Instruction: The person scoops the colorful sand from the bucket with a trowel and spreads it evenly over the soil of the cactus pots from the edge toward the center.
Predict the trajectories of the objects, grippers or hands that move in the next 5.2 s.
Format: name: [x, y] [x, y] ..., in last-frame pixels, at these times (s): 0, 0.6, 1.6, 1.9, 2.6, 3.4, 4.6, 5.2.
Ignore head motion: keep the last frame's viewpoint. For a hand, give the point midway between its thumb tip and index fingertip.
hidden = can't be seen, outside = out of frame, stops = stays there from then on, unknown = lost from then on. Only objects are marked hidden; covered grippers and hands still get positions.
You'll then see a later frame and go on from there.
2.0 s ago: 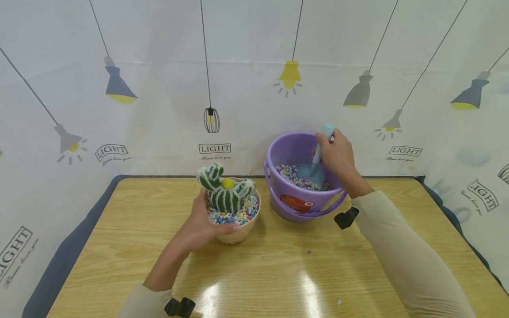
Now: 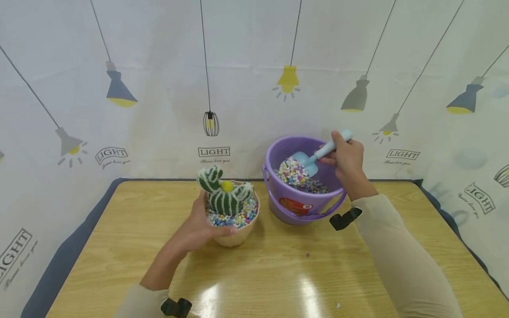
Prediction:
light blue plastic trowel: [312, 160] [312, 157] [293, 158] [281, 162] [274, 162] [273, 164] [287, 158] [306, 151]
left hand: [232, 204] [224, 202] [222, 201] [221, 201] [220, 200] [220, 201] [222, 208] [223, 209]
right hand: [330, 136] [332, 134] [315, 133] [305, 133] [293, 132] [293, 132] [312, 130] [330, 127]

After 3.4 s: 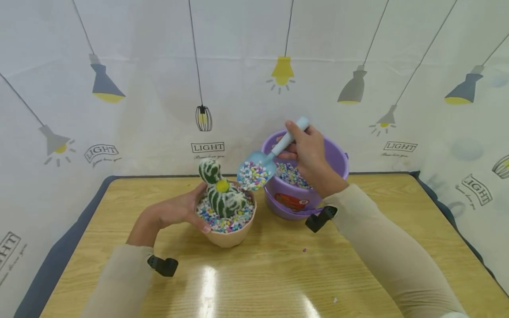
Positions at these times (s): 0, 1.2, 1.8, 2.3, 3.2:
light blue plastic trowel: [268, 160] [283, 153] [302, 146] [311, 146] [307, 156]
peach pot with cactus: [227, 212] [225, 214] [223, 215] [223, 214] [227, 187]
left hand: [215, 198] [216, 206] [218, 207] [219, 206] [223, 179]
right hand: [288, 126] [308, 124] [327, 121] [334, 117] [320, 126]

